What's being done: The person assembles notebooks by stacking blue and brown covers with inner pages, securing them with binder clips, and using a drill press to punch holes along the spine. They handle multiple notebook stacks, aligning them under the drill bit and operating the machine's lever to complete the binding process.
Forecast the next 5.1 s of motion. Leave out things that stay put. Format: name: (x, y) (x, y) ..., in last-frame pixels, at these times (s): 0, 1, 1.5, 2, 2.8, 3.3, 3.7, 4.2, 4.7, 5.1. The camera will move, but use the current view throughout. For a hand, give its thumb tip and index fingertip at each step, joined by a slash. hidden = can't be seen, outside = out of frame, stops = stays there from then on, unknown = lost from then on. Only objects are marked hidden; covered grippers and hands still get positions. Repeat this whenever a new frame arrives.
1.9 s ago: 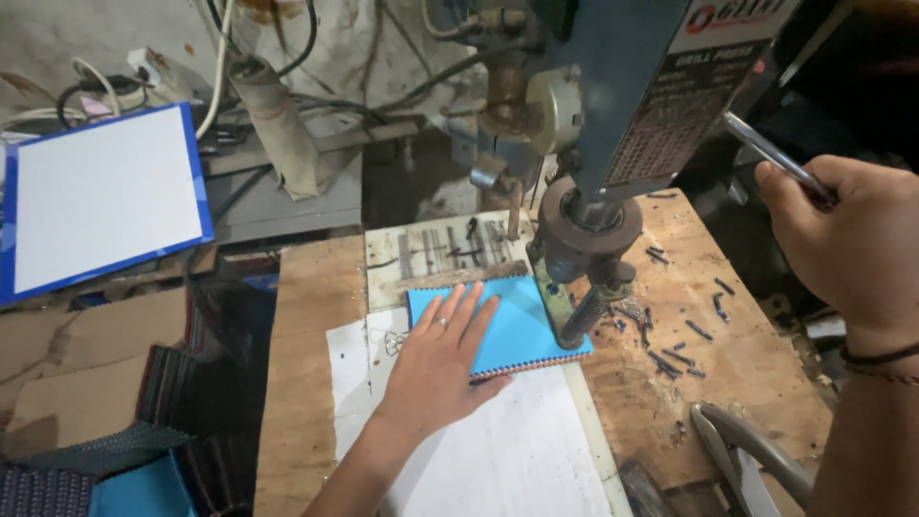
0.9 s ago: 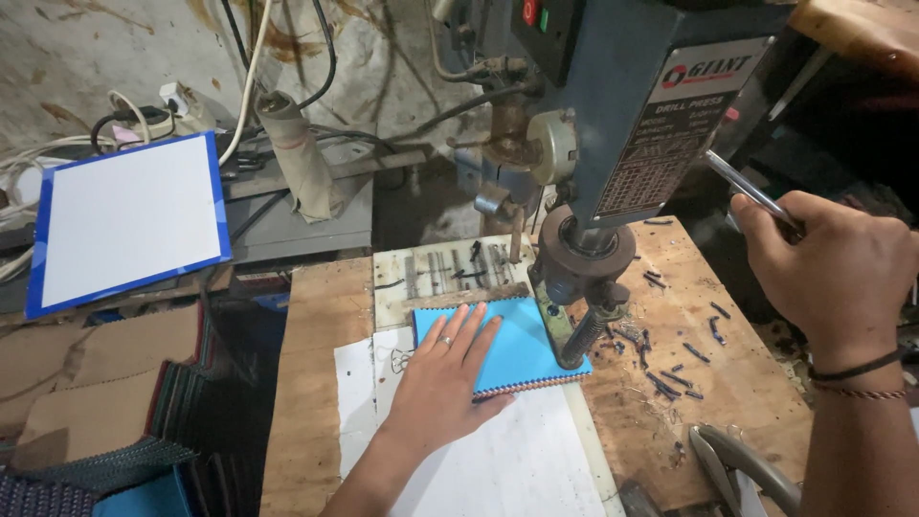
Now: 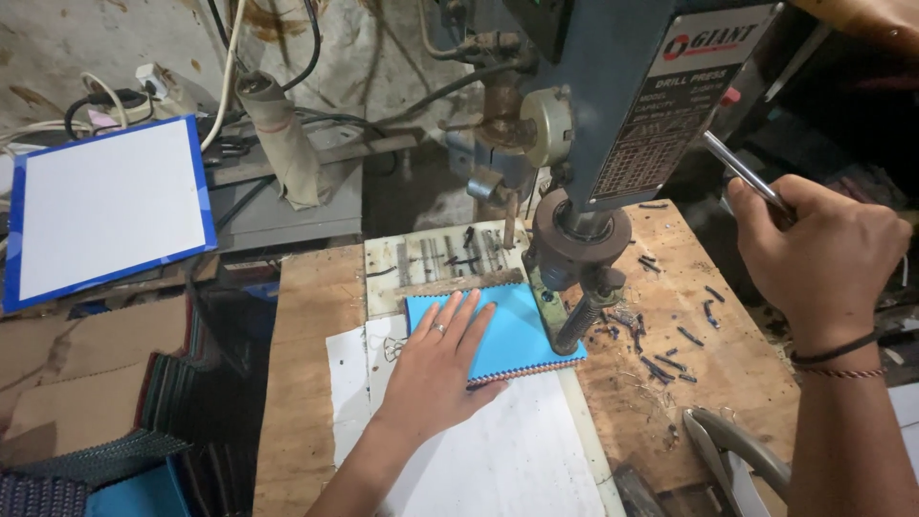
drill press feed lever with red knobs: (751, 175) (746, 177) (745, 176) (743, 174) (735, 179) (729, 181) (725, 182) (722, 181) stops
right hand: (738, 181)/(773, 234) (727, 180)/(784, 251) (727, 181)/(777, 248) (727, 181)/(772, 248) (725, 184)/(760, 245) (722, 192)/(765, 247) (722, 190)/(756, 250) (717, 188)/(746, 248) (718, 187)/(735, 245) (717, 186)/(732, 242)

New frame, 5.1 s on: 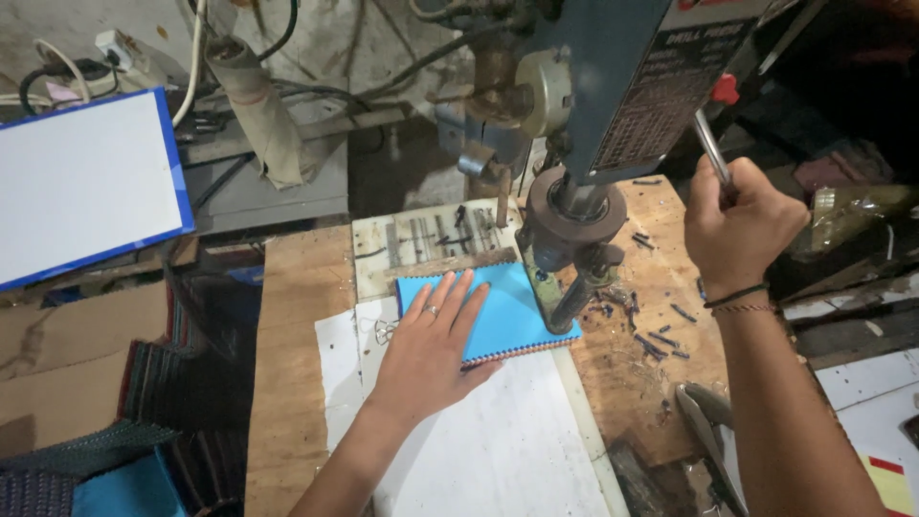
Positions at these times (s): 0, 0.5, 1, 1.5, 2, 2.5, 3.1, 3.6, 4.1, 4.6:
drill press feed lever with red knobs: (714, 152) (710, 154) (708, 154) (707, 156) (703, 155) (700, 153) (696, 158) stops
right hand: (714, 158)/(727, 216) (710, 161)/(723, 216) (711, 160)/(718, 213) (708, 158)/(717, 215) (705, 157)/(709, 211) (707, 164)/(712, 208) (700, 154)/(702, 202) (695, 151)/(691, 197) (692, 158)/(690, 193) (691, 162)/(692, 194)

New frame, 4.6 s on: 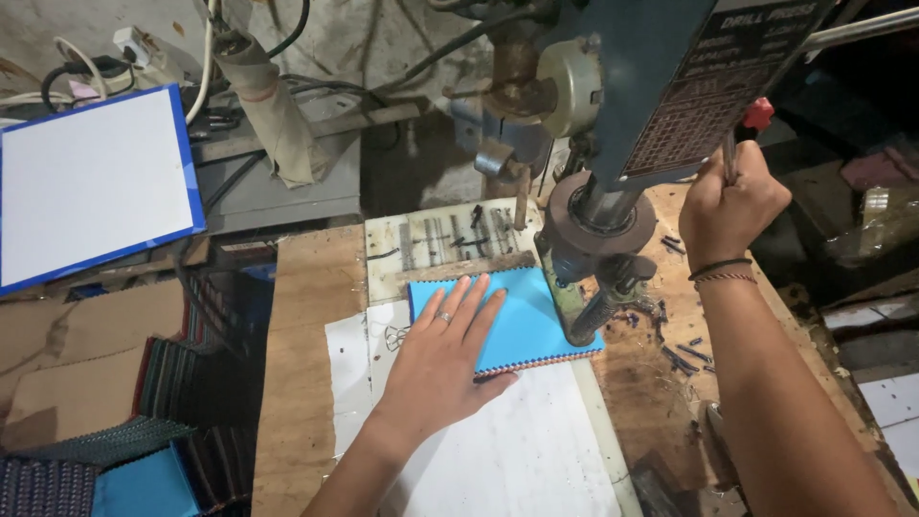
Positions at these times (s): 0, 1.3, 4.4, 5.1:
clipped stack of sheets with blue and green covers: (507, 320) (500, 318) outside outside
drill press feed lever with red knobs: (729, 158) (780, 119) (741, 169) (741, 169)
left hand: (518, 375)/(501, 294) (452, 360)/(481, 314) (585, 512)/(557, 462) outside
right hand: (731, 161)/(732, 197) outside outside/(671, 477) outside/(549, 471)

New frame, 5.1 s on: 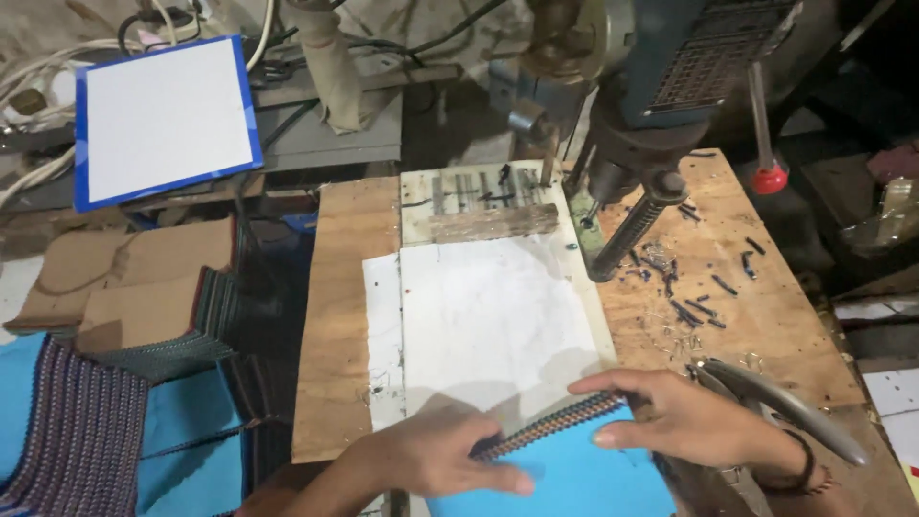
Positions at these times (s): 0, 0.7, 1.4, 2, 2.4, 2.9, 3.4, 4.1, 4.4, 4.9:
clipped stack of sheets with blue and green covers: (553, 471) (526, 368) (534, 390) (533, 393) (536, 397) (532, 395) (548, 376) (534, 279) (526, 264) (529, 263)
left hand: (531, 482)/(475, 466) (443, 417)/(474, 393) (498, 353)/(461, 348) (499, 341)/(466, 357) (463, 357)/(462, 315) (453, 481)/(455, 411) (470, 442)/(472, 390) (464, 335)/(469, 288) (460, 318)/(461, 274) (462, 321)/(459, 271)
right hand: (597, 430)/(563, 389) (601, 418)/(610, 389) (603, 452)/(597, 410) (605, 452)/(602, 410) (638, 380)/(628, 355) (601, 354)/(618, 340) (624, 353)/(635, 328) (628, 263)/(649, 277) (613, 242)/(602, 252) (628, 289)/(612, 259)

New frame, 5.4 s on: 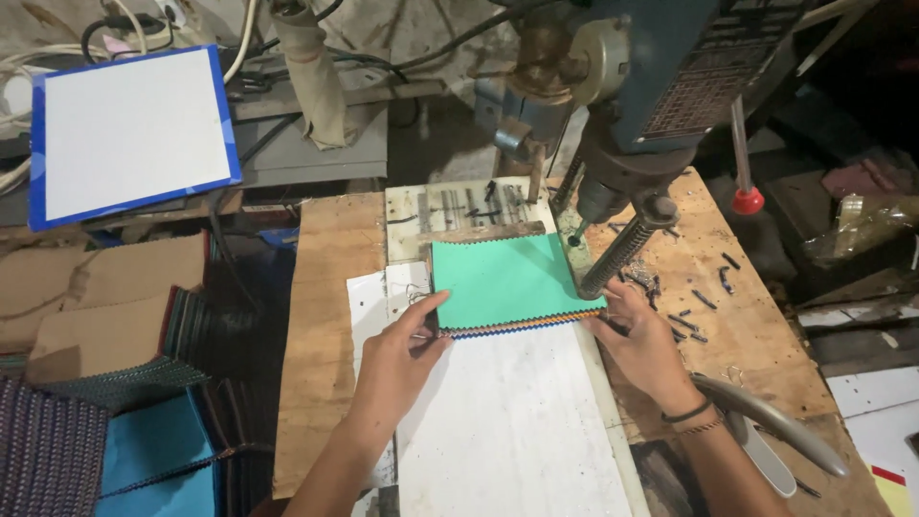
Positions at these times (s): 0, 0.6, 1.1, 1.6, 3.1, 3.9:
drill press feed lever with red knobs: (741, 146) (741, 146) (741, 146) (741, 146) (741, 146) (785, 83)
left hand: (449, 343)/(445, 293) (460, 339)/(455, 304) (446, 346)/(454, 304) (463, 247)/(412, 278) (461, 343)/(456, 309) (501, 336)/(469, 261)
right hand: (589, 323)/(607, 281) (588, 326)/(600, 301) (585, 324)/(599, 298) (579, 324)/(599, 299) (581, 325)/(600, 295) outside

